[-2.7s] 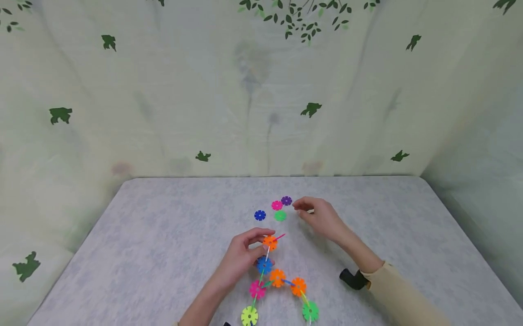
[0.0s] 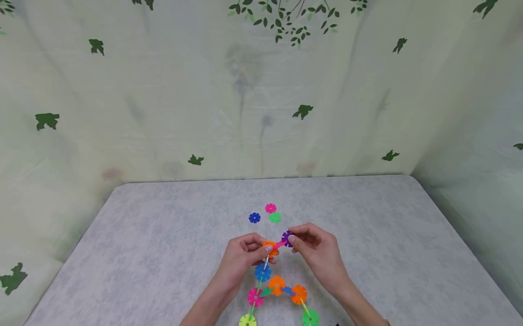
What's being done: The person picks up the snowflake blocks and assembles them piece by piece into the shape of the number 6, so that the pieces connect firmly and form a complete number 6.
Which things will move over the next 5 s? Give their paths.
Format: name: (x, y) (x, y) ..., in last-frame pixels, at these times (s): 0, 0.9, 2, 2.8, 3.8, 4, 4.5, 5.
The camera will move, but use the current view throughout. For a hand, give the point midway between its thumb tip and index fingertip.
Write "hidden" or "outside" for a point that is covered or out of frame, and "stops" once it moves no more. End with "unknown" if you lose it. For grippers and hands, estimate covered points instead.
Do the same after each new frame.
purple snowflake block: (288, 239) (277, 232) (275, 232) (279, 232) (272, 234) stops
green snowflake block: (275, 217) (275, 217) (284, 223) (288, 234) (283, 236) stops
left hand: (265, 245) (258, 238) (257, 235) (261, 236) (256, 235) stops
right hand: (281, 233) (270, 212) (277, 221) (283, 236) (280, 221) (273, 211) (264, 205) (270, 210)

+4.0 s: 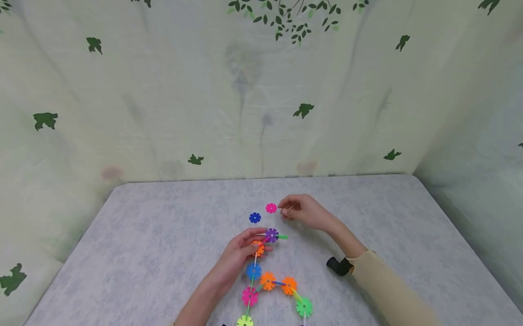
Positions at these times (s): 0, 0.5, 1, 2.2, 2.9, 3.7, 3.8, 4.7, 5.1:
pink snowflake block: (271, 208) (271, 208) (277, 211) (296, 232) (296, 232) (297, 235) (296, 236) (291, 238) (284, 237)
right hand: (273, 211) (264, 205) (271, 210) (289, 230) (290, 229) (288, 232) (288, 233) (282, 235) (280, 219)

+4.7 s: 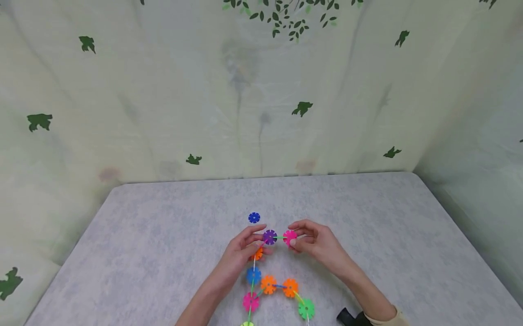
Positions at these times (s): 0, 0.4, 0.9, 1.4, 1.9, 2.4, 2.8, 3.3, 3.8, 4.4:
dark blue snowflake block: (254, 217) (254, 217) (254, 217) (259, 217) (276, 217) (298, 230) (296, 237) (294, 238) (294, 237) (291, 241)
right hand: (282, 235) (279, 219) (254, 211) (250, 219) (269, 215) (291, 230) (292, 239) (290, 241) (289, 240) (286, 245)

